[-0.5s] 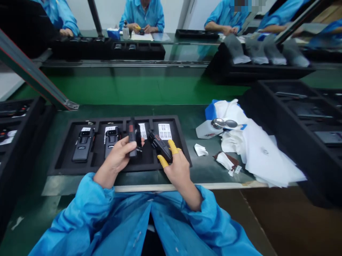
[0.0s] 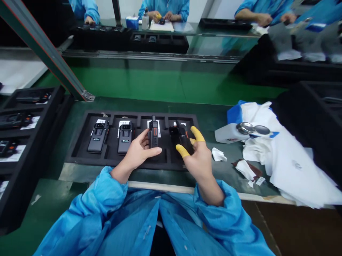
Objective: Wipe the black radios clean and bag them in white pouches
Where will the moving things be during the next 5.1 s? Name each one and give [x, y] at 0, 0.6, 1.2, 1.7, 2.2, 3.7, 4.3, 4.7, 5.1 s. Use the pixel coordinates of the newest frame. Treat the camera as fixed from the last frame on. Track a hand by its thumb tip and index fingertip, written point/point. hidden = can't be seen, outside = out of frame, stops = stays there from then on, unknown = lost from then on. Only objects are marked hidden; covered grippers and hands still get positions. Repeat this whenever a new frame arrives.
black radio: [125, 139] [125, 139] [125, 139] [125, 139] [125, 139] [126, 130] [127, 136] stops
black radio: [153, 134] [154, 145] [149, 136] [157, 139] [151, 120] [143, 122] stops
black radio: [183, 139] [183, 144] [190, 143] [191, 143] [180, 122] stops
left hand: [161, 150]/[151, 129] [153, 149]/[148, 134] [143, 141]/[150, 128] [169, 158]/[149, 124] [154, 115]/[150, 116] [125, 137]/[113, 123] [109, 137]/[102, 125] [107, 144]/[88, 127] [101, 142]/[86, 124]
right hand: [176, 145]/[188, 129] [177, 150]/[186, 142] [192, 141]/[186, 140] [192, 140]/[187, 140] [182, 120]/[184, 112] [124, 144]/[130, 129] [129, 145]/[132, 134] stops

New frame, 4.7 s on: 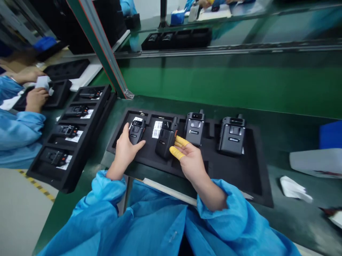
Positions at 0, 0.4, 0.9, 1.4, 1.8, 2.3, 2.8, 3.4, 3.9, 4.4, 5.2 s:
black radio: [136, 132] [135, 128] [143, 130] [135, 129] [140, 128] [155, 140] [137, 128] [163, 135] [167, 131] [141, 124] [138, 114]
black radio: [166, 140] [165, 139] [164, 138] [161, 138] [165, 138] [183, 138] [197, 142] [196, 144] [196, 143] [191, 145] [160, 122]
left hand: [142, 140]/[128, 121] [136, 137]/[125, 118] [142, 134]/[136, 120] [134, 128]/[140, 126] [147, 139]/[143, 126] [149, 142]/[146, 136] [135, 125]/[145, 122] [172, 160]/[154, 115] [173, 147]/[163, 117] [138, 117]/[143, 110] [144, 126]/[140, 115]
right hand: [167, 147]/[171, 135] [167, 147]/[170, 136] [166, 146]/[170, 136] [162, 143]/[164, 133] [161, 140]/[172, 124] [179, 150]/[192, 133] [204, 144]/[194, 135] [201, 145]/[194, 137] [202, 146]/[194, 137] [198, 145]/[198, 133] [171, 132]/[170, 114]

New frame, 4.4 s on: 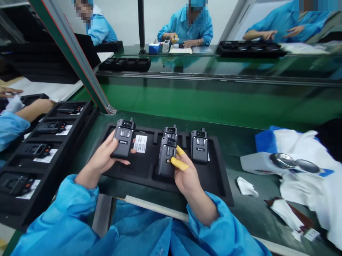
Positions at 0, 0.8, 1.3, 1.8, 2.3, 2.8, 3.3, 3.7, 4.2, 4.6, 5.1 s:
black radio: [123, 139] [121, 130] [119, 133] stops
black radio: [167, 158] [143, 138] stops
black radio: [200, 146] [200, 146] [200, 146] [200, 146] [202, 150] [205, 147] [208, 150] [206, 149] [209, 151] [203, 169] [211, 185]
small white wipe: [246, 187] [246, 187] [246, 187] [246, 187] [274, 193] [256, 197] [254, 203] [254, 203] [253, 201] [293, 158] [272, 172]
brown and white wrapper: [290, 217] [290, 217] [290, 217] [290, 217] [290, 217] [290, 217] [292, 214] outside [329, 232] stops
left hand: [118, 135]/[125, 127] [126, 142]/[123, 132] [156, 188]/[154, 181] [159, 191]/[172, 175] [211, 169]/[212, 151] [228, 165]/[221, 137] [235, 166]/[226, 137] [229, 164]/[220, 137] [227, 170]/[208, 133] [220, 193]/[220, 162] [220, 200]/[226, 180]
right hand: [172, 158]/[173, 147] [150, 147]/[150, 130] [195, 198]/[190, 188] [265, 215]/[252, 198] [283, 198]/[272, 188] [263, 207]/[248, 195] [304, 224]/[293, 211] outside/[341, 230] [266, 212]/[256, 202] [313, 173]/[290, 163] [294, 186]/[267, 167]

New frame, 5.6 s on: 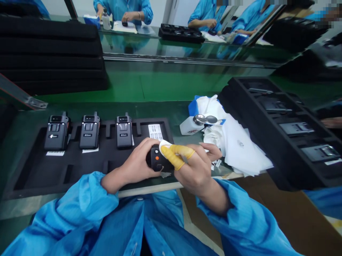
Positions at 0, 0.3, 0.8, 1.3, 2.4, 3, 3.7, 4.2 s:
black radio: [124, 132] [124, 132] [124, 132] [124, 132] [124, 132] [127, 128] [122, 157] [122, 156]
black radio: [158, 158] [155, 160] [156, 157] [157, 155] [155, 128] [152, 124] stops
small white wipe: [164, 146] [156, 149] [159, 146] [159, 143] [183, 141] [208, 117] [137, 143] [129, 147]
left hand: [160, 166]/[162, 146] [161, 168]/[161, 149] [160, 166]/[162, 147] [160, 165]/[161, 145] [164, 116]/[152, 110] [139, 126]/[123, 108] [125, 164]/[127, 144] [124, 165]/[127, 143]
right hand: [181, 154]/[167, 156] [171, 158]/[155, 161] [179, 153]/[163, 154] [174, 149]/[158, 151] [189, 147]/[182, 144] [210, 129]/[202, 121] [153, 147]/[132, 140] [145, 149]/[122, 148]

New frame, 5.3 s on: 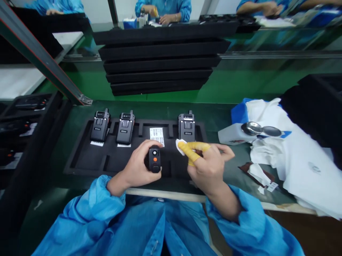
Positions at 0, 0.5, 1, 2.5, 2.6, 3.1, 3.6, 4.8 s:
black radio: [126, 129] [126, 129] [123, 128] [136, 157] [135, 158] [135, 157] [136, 157] [128, 130]
black radio: [154, 159] [159, 134] [156, 131] stops
small white wipe: [181, 146] [194, 157] [191, 154] [140, 146] [132, 148] [140, 146] [148, 144] [183, 156]
left hand: [156, 169]/[161, 150] [165, 126]/[151, 106] [143, 125]/[129, 107] [135, 164]/[139, 147] [136, 164]/[139, 147] [134, 164]/[138, 146] [133, 164]/[139, 146] [114, 123]/[98, 110]
right hand: [196, 157]/[183, 158] [206, 165]/[192, 160] [202, 164]/[200, 171] [154, 150]/[143, 154] [150, 152]/[136, 155] [154, 150]/[134, 148] [159, 148]/[149, 152] [197, 165]/[189, 169]

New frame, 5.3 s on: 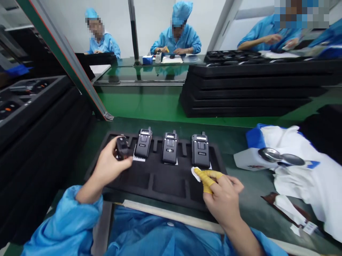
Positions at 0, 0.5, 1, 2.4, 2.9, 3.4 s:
black radio: [122, 148] [148, 173] [149, 173] hidden hidden [138, 162]
small white wipe: [196, 173] [149, 166] [158, 163] hidden hidden [188, 167]
left hand: [131, 154]/[126, 141] [150, 181]/[155, 165] [149, 181]/[154, 163] unknown
right hand: [211, 181]/[199, 179] [165, 172]/[147, 166] [172, 168]/[156, 166] unknown

